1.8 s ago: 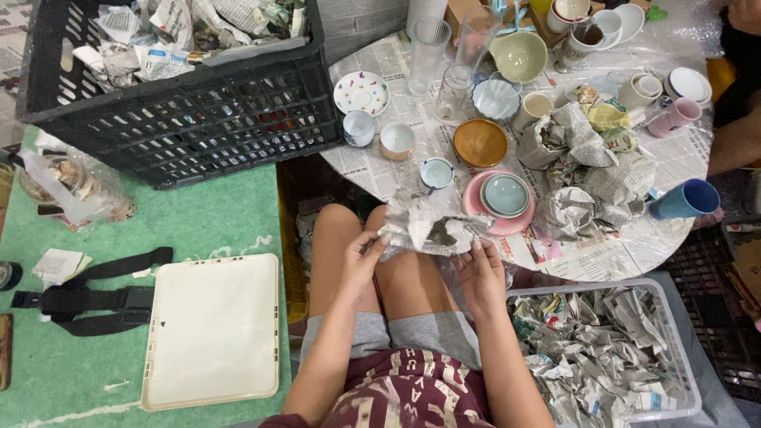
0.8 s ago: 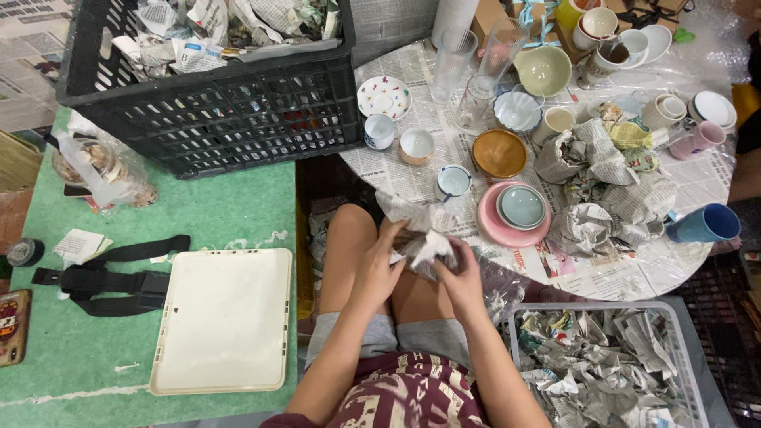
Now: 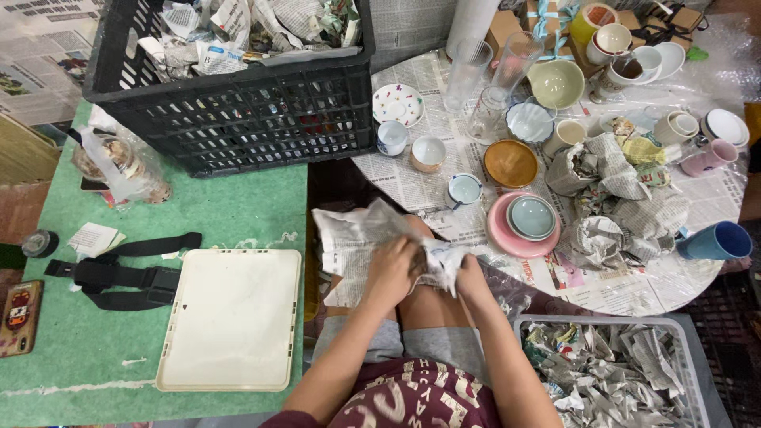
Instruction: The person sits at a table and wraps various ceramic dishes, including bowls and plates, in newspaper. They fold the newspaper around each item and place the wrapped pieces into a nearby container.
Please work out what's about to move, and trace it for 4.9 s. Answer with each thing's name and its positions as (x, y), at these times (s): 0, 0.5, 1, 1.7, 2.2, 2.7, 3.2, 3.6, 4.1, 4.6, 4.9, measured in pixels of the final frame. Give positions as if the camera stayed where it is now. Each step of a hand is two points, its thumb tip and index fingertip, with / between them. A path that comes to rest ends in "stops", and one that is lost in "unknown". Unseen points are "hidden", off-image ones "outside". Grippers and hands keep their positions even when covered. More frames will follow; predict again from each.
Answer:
crumpled newspaper sheet: (386, 250) (387, 253) (382, 251) (380, 246) (346, 258) (381, 252) (391, 261) (375, 259) (368, 271) (372, 261) (373, 257)
small tan ceramic cup with white interior: (428, 155) (428, 155) (428, 154) (428, 202) (404, 232) (422, 223) (421, 215) (420, 225) (387, 256) (399, 257) (404, 257)
left hand: (422, 266)/(415, 239) (450, 288)/(433, 230) (448, 281)/(433, 231) (439, 266)/(427, 230) (366, 242)/(355, 221) (409, 266)/(414, 232) (444, 289)/(429, 247) (408, 272)/(397, 248) (334, 245)/(299, 230) (333, 230)/(334, 226) (335, 223)/(334, 220)
right hand: (444, 258)/(438, 253) (458, 238)/(475, 220) (424, 174)/(432, 157) (427, 224)/(432, 203) (408, 256)/(412, 250) (429, 250)/(426, 231) (427, 232)/(423, 221) (426, 246)/(423, 231) (402, 282)/(404, 271) (416, 280)/(417, 268) (421, 278)/(421, 267)

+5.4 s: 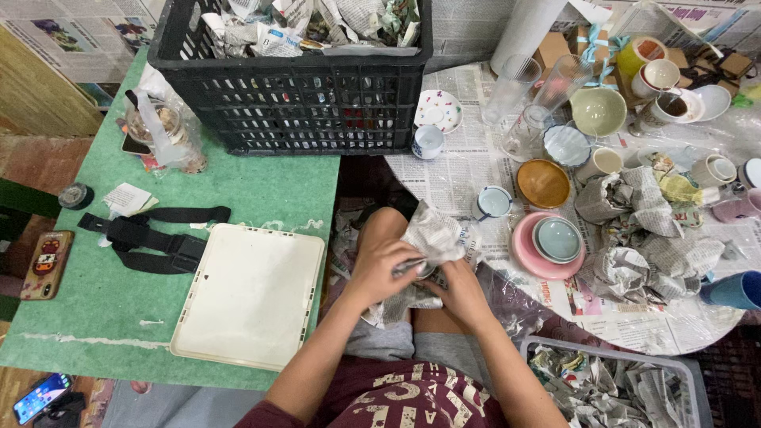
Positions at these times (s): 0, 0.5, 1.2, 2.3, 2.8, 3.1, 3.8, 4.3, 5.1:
crumpled newspaper sheet: (422, 256) (425, 269) (418, 273) (410, 277) (409, 276) (410, 278) (408, 270) (406, 261) (416, 262)
left hand: (419, 268)/(418, 255) (415, 271)/(416, 260) (419, 261)/(401, 227) (413, 252)/(414, 242) (417, 257)/(417, 241) (416, 253)/(416, 238) (414, 254)/(416, 237) (377, 295)/(374, 251) (416, 261)/(418, 232)
right hand: (423, 285)/(430, 259) (458, 254)/(464, 241) (437, 275)/(439, 258) (434, 270)/(431, 257) (442, 312)/(422, 275) (421, 308)/(418, 279) (428, 276)/(430, 268) (420, 262)/(427, 256) (426, 269)/(434, 235)

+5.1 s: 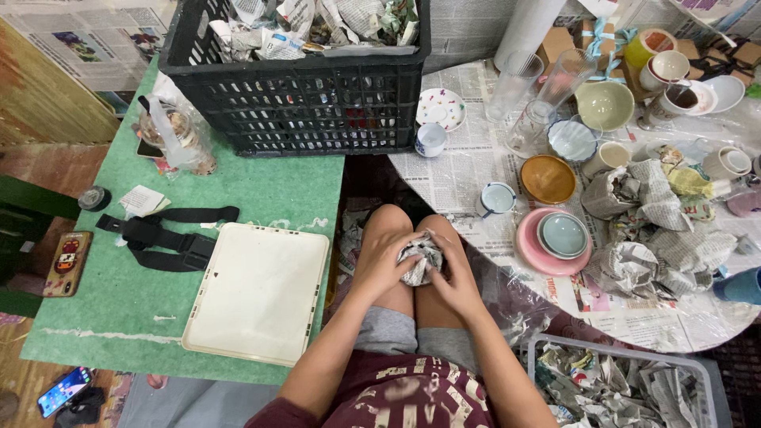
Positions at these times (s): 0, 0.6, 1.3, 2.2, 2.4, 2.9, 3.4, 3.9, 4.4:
left hand: (420, 258)/(421, 230) (412, 257)/(422, 227) (421, 281)/(420, 263) (412, 245)/(410, 244) (408, 240)/(408, 239) (414, 239)/(414, 242) (415, 242)/(409, 251) (415, 246)/(407, 255) (414, 243)/(412, 240)
right hand: (429, 266)/(437, 232) (430, 253)/(437, 243) (423, 278)/(427, 252) (419, 236)/(419, 241) (414, 231)/(415, 242) (419, 235)/(418, 243) (420, 232)/(416, 247) (421, 235)/(416, 249) (441, 228)/(436, 246)

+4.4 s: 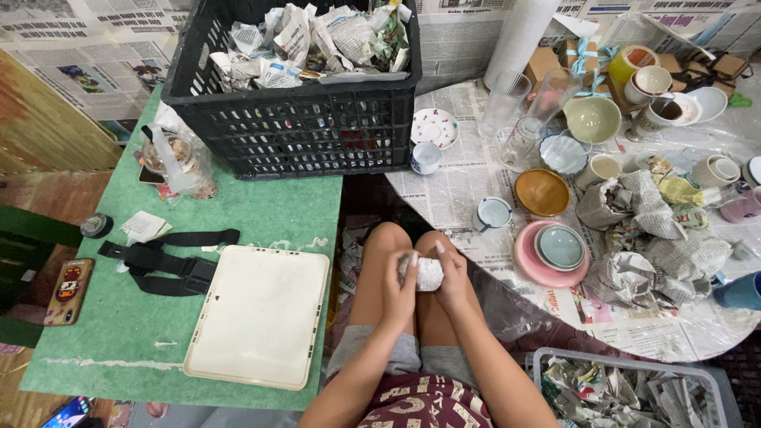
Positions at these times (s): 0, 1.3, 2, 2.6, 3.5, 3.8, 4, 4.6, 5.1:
crumpled newspaper sheet: (422, 273) (415, 270) (443, 269) (450, 275) (451, 285) (456, 293) (452, 291) (449, 288) (442, 282)
left hand: (412, 260)/(410, 257) (409, 255)/(408, 260) (441, 268)/(430, 244) (426, 261)/(435, 260) (434, 269)/(431, 259) (433, 273)/(435, 285) (433, 271)/(427, 288) (432, 269)/(449, 259) (423, 261)/(447, 256)
right hand: (439, 244)/(435, 262) (434, 246)/(433, 247) (471, 249)/(454, 249) (478, 248)/(463, 254) (480, 260)/(472, 282) (486, 260)/(470, 281) (476, 262)/(463, 268) (459, 284)/(475, 300) (445, 290)/(458, 296)

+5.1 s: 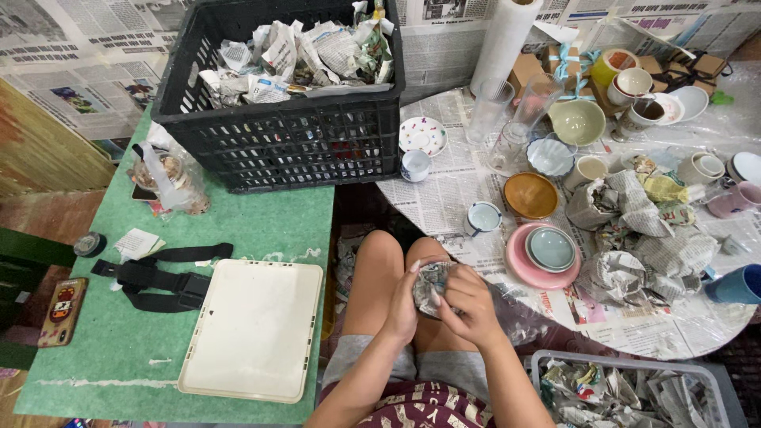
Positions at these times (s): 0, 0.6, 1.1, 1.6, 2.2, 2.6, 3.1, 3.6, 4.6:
crumpled newspaper sheet: (433, 288) (448, 273) (468, 268) (481, 274) (581, 278) (626, 280) (631, 277) (638, 269) (638, 269)
left hand: (414, 268)/(438, 262) (421, 256)/(444, 240) (456, 261)/(457, 228) (474, 265)/(474, 249) (492, 276)/(497, 280) (503, 284)/(499, 274) (509, 281)/(503, 264) (495, 275)/(495, 254) (513, 273)/(507, 281)
right hand: (435, 296)/(449, 302) (433, 312)/(465, 245) (452, 303)/(475, 247) (466, 303)/(483, 244) (551, 295)/(595, 262) (604, 289)/(650, 267) (602, 276)/(653, 270) (559, 289)/(575, 282) (581, 295)/(616, 303)

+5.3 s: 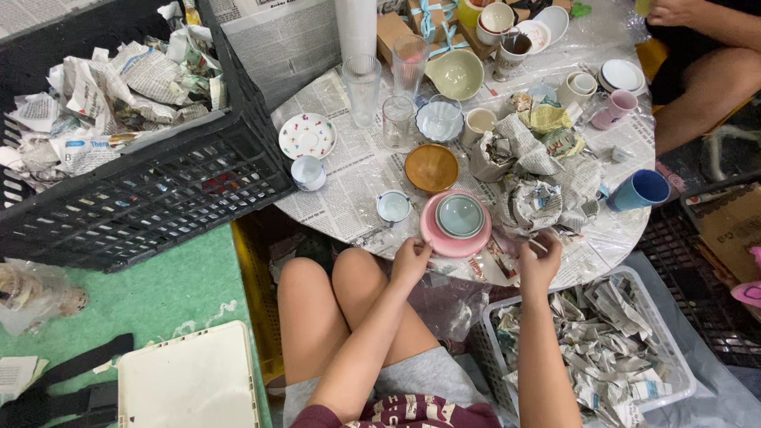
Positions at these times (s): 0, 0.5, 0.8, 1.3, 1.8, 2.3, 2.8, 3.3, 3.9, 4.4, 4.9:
folded newspaper piece with blue print: hidden hidden hidden hidden hidden (624, 311) (624, 311) (622, 309) (607, 308) (454, 270) (367, 259)
left hand: (433, 238)/(429, 244) (428, 240)/(425, 243) (473, 254)/(467, 239) (519, 251)/(502, 219) (507, 256)/(488, 221) (504, 282)/(510, 273) (506, 303)/(512, 301) (496, 305)/(500, 303) (521, 305)/(526, 309) (435, 288)/(434, 298) (321, 284)/(325, 277)
right hand: (523, 234)/(543, 226) (538, 225)/(544, 221) (540, 222)/(545, 217) (534, 226)/(543, 219) (533, 252)/(548, 236) (534, 318)/(546, 301) (553, 314)/(575, 316) (592, 321)/(619, 307) (607, 331)/(614, 328) (457, 312)/(463, 276) (422, 264)/(415, 259)

